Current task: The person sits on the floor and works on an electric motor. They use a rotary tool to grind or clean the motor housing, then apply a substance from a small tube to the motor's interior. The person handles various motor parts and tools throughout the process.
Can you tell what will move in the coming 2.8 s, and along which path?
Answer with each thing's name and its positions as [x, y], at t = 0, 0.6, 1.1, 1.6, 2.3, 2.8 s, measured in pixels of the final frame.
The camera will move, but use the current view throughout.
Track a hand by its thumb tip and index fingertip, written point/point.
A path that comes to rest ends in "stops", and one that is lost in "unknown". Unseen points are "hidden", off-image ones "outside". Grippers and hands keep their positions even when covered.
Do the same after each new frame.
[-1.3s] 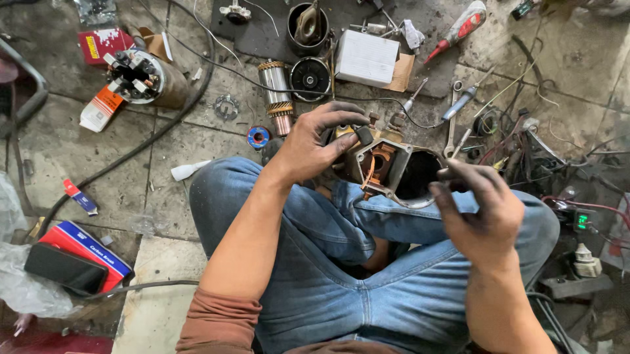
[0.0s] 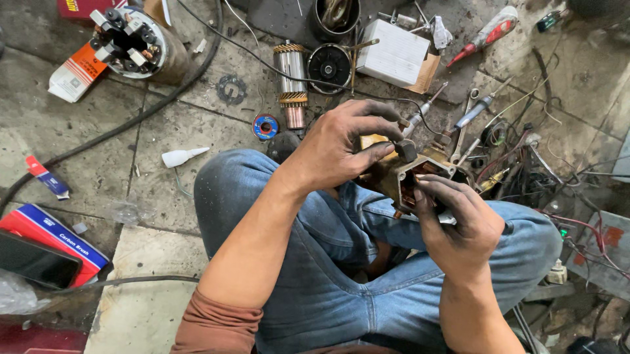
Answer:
left hand: [390, 152]/[397, 137] [388, 150]/[396, 130] [375, 136]/[383, 112] [378, 132]/[386, 120] [376, 127]/[381, 119] [376, 127]/[381, 118]
right hand: [420, 190]/[426, 182] [415, 192]/[420, 183] [433, 179]/[442, 169] [432, 171]/[444, 169] stops

